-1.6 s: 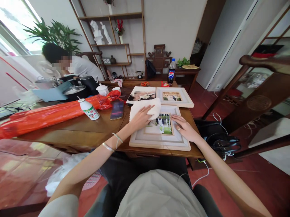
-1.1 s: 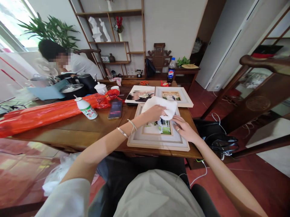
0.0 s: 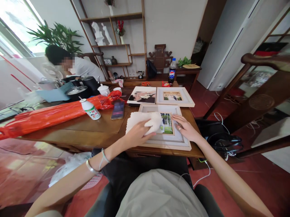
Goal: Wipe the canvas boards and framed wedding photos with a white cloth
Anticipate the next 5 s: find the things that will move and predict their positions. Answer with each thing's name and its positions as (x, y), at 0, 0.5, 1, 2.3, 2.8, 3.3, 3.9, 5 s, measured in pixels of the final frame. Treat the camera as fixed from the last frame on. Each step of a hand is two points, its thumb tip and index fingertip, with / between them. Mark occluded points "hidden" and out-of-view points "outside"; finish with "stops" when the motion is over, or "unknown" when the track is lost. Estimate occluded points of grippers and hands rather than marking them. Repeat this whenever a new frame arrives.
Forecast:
white cloth: (144, 122) (145, 109) (147, 130) (144, 115) (148, 121) (153, 116) (159, 133) (148, 123)
left hand: (154, 134)/(151, 131) (151, 118)/(152, 116) (155, 145)/(158, 142) (152, 125)/(154, 120) (154, 134)/(157, 130) (157, 129)/(162, 124) (168, 150)/(167, 146) (155, 135)/(156, 134)

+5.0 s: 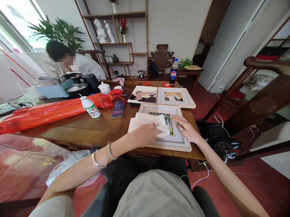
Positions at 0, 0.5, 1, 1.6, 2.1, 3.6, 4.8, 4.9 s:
white cloth: (148, 124) (145, 119) (166, 108) (143, 110) (143, 110) (147, 116) (150, 130) (152, 133)
left hand: (155, 136)/(156, 135) (150, 131)/(153, 128) (168, 117)/(168, 119) (145, 118)/(149, 119) (146, 120)/(150, 115) (154, 129)/(156, 126) (160, 146)/(160, 142) (162, 150)/(162, 145)

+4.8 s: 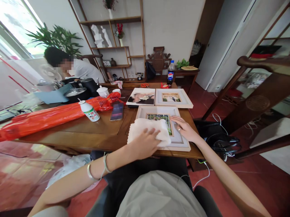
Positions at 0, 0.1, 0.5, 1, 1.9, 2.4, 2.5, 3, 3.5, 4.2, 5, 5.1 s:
white cloth: (149, 131) (151, 134) (148, 111) (157, 133) (160, 130) (158, 131) (152, 123) (167, 110) (142, 110) (140, 121) (144, 132) (143, 130)
left hand: (159, 147)/(159, 142) (161, 151)/(162, 145) (154, 120)/(156, 116) (167, 147)/(165, 144) (172, 140)/(170, 140) (168, 141)/(166, 137) (160, 132)/(160, 131) (169, 117)/(172, 118) (143, 118)/(148, 117) (150, 132)/(149, 129) (154, 147)/(155, 143) (153, 145)/(154, 141)

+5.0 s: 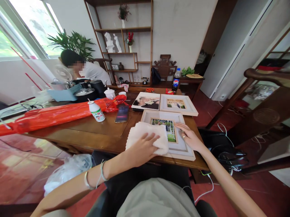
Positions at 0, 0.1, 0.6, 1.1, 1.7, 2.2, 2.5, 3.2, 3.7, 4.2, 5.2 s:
white cloth: (147, 136) (147, 134) (150, 111) (150, 132) (150, 117) (149, 133) (151, 113) (157, 140) (158, 118) (172, 148) (159, 114)
left hand: (156, 153)/(158, 148) (156, 151)/(157, 147) (157, 119)/(157, 117) (158, 147)/(157, 145) (158, 127)/(158, 125) (157, 148)/(158, 144) (159, 121)/(158, 118) (167, 159)/(165, 155) (166, 128)/(164, 126) (185, 164)/(182, 158) (161, 120)/(163, 122)

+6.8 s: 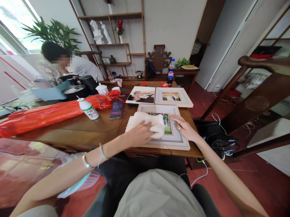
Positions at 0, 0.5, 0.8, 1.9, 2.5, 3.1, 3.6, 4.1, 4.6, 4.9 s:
white cloth: (145, 124) (145, 114) (145, 110) (155, 123) (159, 110) (151, 110) (165, 140) (144, 107) (145, 127) (143, 118)
left hand: (152, 138)/(155, 135) (153, 122)/(154, 118) (153, 118)/(153, 116) (165, 134)/(164, 132) (166, 118)/(168, 115) (155, 118)/(161, 118) (173, 155)/(173, 151) (144, 115)/(152, 112) (153, 140)/(156, 136) (151, 128)/(154, 124)

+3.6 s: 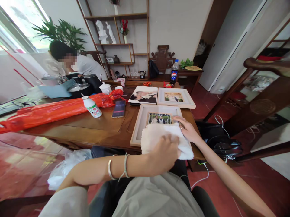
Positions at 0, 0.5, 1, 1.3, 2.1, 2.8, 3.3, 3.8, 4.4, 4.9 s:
white cloth: (166, 140) (146, 107) (146, 126) (145, 118) (144, 128) (142, 117) (146, 120) (147, 118) (151, 111) hidden
left hand: (174, 156)/(173, 152) (146, 114)/(154, 112) (154, 140)/(158, 136) (152, 128)/(155, 125) (153, 141)/(156, 137) (151, 126)/(153, 123) (156, 129)/(156, 124) (154, 128)/(157, 126) (158, 121)/(160, 119) unknown

